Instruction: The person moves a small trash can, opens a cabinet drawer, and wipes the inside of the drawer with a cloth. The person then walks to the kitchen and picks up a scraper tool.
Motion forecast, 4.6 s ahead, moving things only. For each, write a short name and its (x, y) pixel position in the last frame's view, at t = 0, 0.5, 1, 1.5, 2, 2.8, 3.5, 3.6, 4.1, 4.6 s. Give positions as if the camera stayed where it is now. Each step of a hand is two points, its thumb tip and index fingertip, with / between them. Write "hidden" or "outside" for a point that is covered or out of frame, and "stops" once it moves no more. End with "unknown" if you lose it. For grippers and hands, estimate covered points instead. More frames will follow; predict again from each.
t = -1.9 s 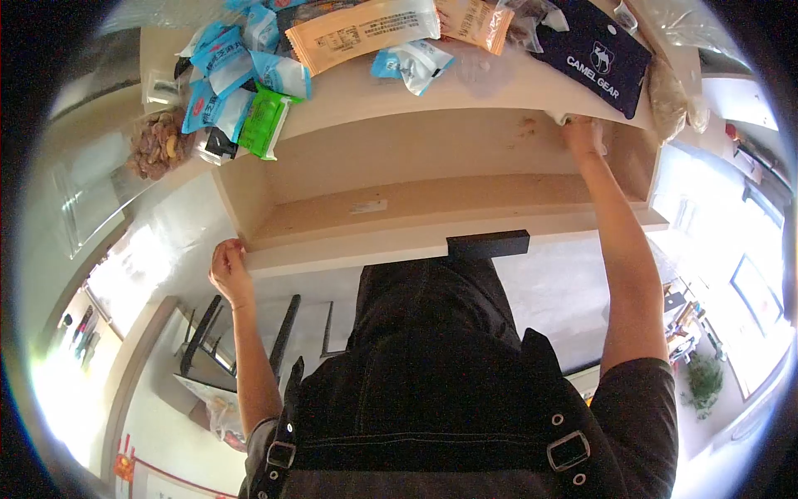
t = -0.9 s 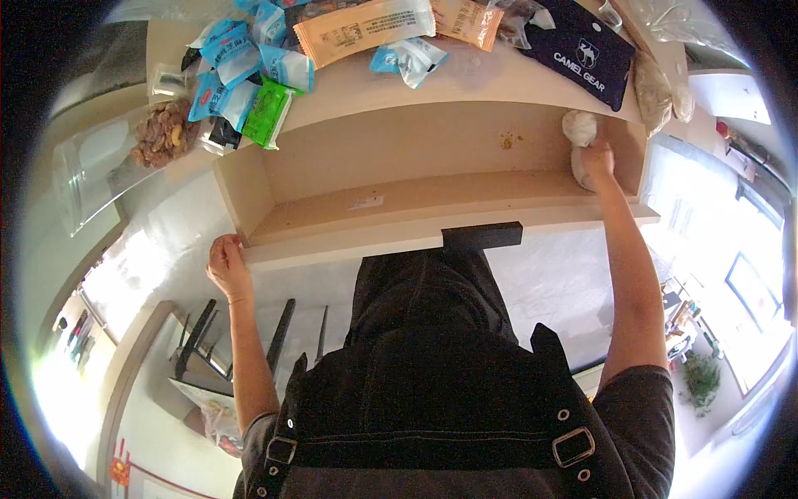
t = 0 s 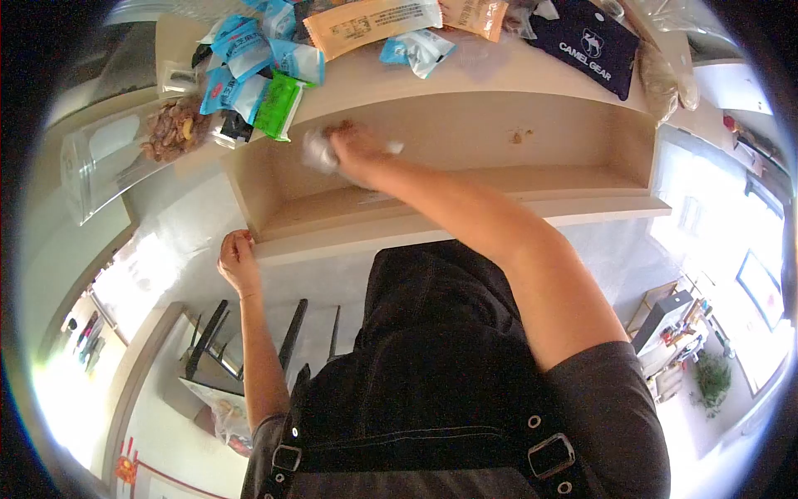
white cloth: (327, 150) (515, 127) (270, 167) (444, 117) (581, 130) (538, 120) (352, 155) (364, 139) (370, 133) (370, 133)
left hand: (237, 237)/(247, 237) (236, 239)/(241, 238) (234, 238)/(241, 237) (236, 238)/(242, 240) (238, 237)/(245, 237) (236, 238)/(242, 238) (227, 245)/(232, 245) (222, 255)/(227, 249) (273, 272)/(271, 278) (368, 298)/(363, 297)
right hand: (327, 148)/(333, 135) (520, 113)/(525, 96) (274, 166)/(275, 144) (448, 105)/(467, 84) (585, 121)/(587, 115) (564, 134)/(556, 105) (347, 136)/(359, 123) (375, 128)/(396, 106) (459, 241)/(473, 237) (591, 302)/(583, 296)

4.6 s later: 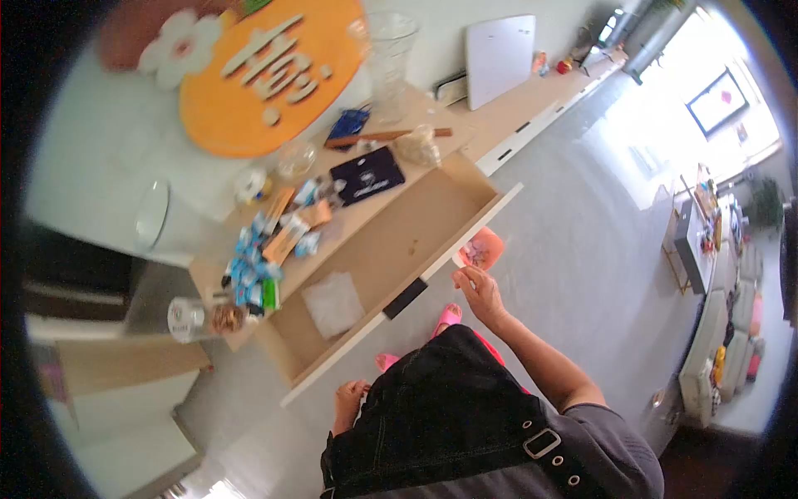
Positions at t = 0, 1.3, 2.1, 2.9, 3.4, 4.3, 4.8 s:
left hand: (364, 382)/(366, 388) (525, 265)/(523, 270) (552, 252)/(548, 255) (652, 237)/(649, 238) (661, 271)/(658, 271) (697, 346)/(697, 345) (685, 414)/(686, 413)
right hand: (460, 277)/(462, 281) (549, 387)/(547, 385) (613, 372)/(612, 370) (652, 347)/(649, 348) (626, 390)/(625, 390) (657, 413)/(654, 413) (640, 462)/(638, 461)

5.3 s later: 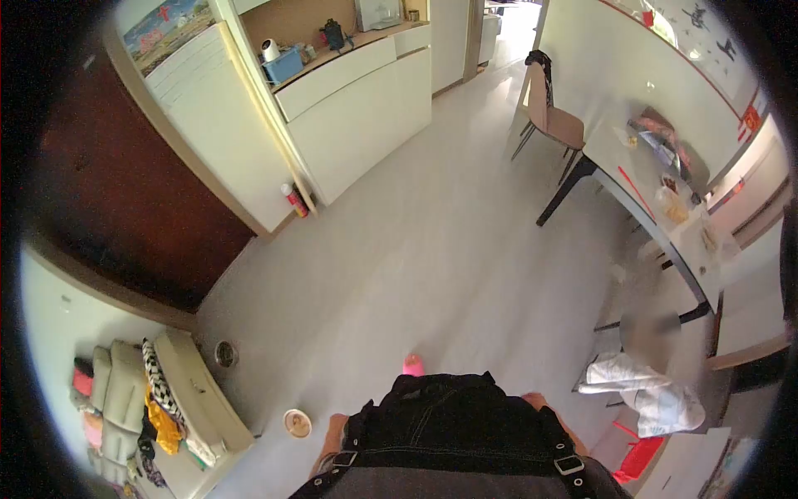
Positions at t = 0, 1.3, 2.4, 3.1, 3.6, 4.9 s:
left hand: (350, 410)/(352, 412) (389, 154)/(390, 158) (446, 76)/(446, 78) (466, 51)/(464, 53) (480, 46)/(478, 47) (507, 24)/(507, 25)
right hand: (517, 403)/(517, 400) (503, 149)/(502, 151) (502, 59)/(501, 62) (518, 49)/(518, 51) (519, 39)/(519, 40) (535, 32)/(535, 34)

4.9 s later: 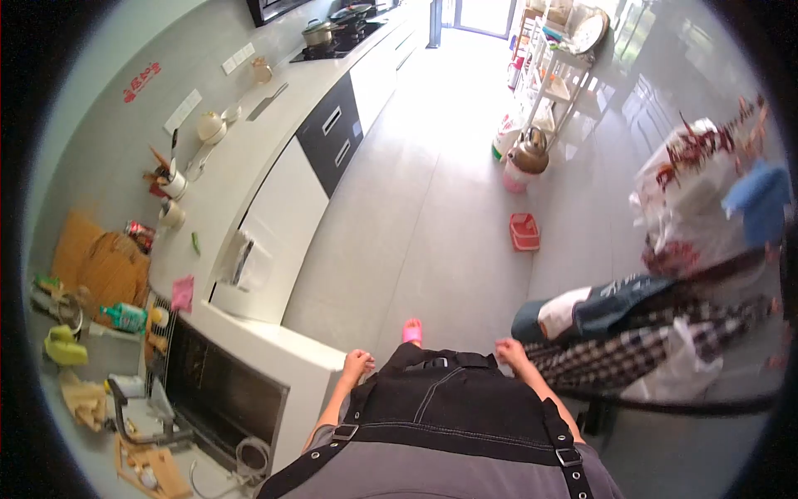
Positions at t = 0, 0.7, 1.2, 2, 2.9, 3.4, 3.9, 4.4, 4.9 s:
left hand: (368, 354)/(369, 355) (389, 193)/(388, 198) (382, 149)/(380, 154) (405, 75)/(405, 76) (420, 32)/(420, 33) (434, 28)/(433, 30) (447, 23)/(446, 24) (459, 12)/(459, 12) (478, 9)/(478, 10)
right hand: (497, 350)/(495, 346) (514, 236)/(512, 235) (489, 125)/(489, 126) (487, 85)/(487, 87) (478, 49)/(479, 52) (487, 34)/(487, 36) (495, 36)/(494, 38) (497, 21)/(497, 23) (511, 15)/(511, 16)

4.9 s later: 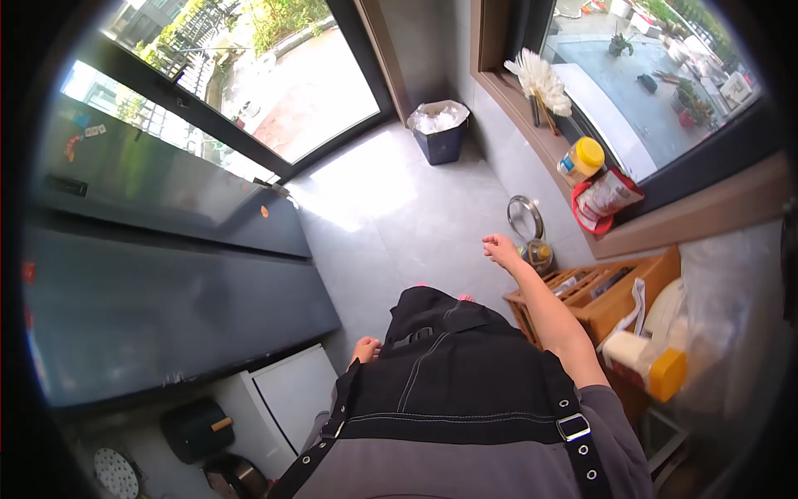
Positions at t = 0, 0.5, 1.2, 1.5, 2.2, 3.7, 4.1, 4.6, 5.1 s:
white feather fan: (540, 84) (540, 84) (540, 84) (549, 79) (576, 91) (580, 99) (578, 99) stops
left hand: (378, 341)/(379, 342) (350, 247)/(351, 251) (375, 200)/(375, 202) (380, 174)/(382, 175) (371, 155)/(372, 156) (369, 163)/(369, 165) (386, 145)/(385, 151) (390, 146)/(389, 152) (397, 180)/(397, 187)
right hand: (486, 246)/(484, 241) (523, 151)/(526, 149) (549, 105)/(556, 108) (560, 102)/(560, 105) (577, 120)/(576, 116) (562, 112)/(560, 122) (558, 117)/(555, 125) (528, 104)/(537, 103) (515, 92)/(516, 88)

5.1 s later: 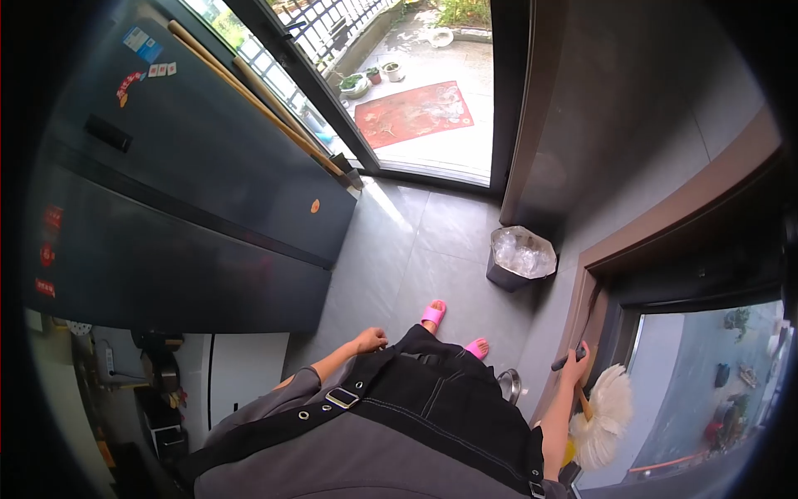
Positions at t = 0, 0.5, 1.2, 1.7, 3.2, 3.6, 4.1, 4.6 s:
long metal scraper with black handle: (575, 353) (498, 326) (268, 269) (234, 257) (187, 456) (192, 493) outside outside
left hand: (387, 341)/(384, 343) (377, 318)/(378, 321) (299, 299)/(304, 303) (274, 331)/(279, 332) (307, 492)/(309, 490) outside outside outside
right hand: (574, 350)/(583, 343) (507, 349)/(514, 351) (333, 281)/(342, 274) (294, 265)/(298, 259) (196, 429)/(193, 425) (196, 468)/(194, 466) outside outside

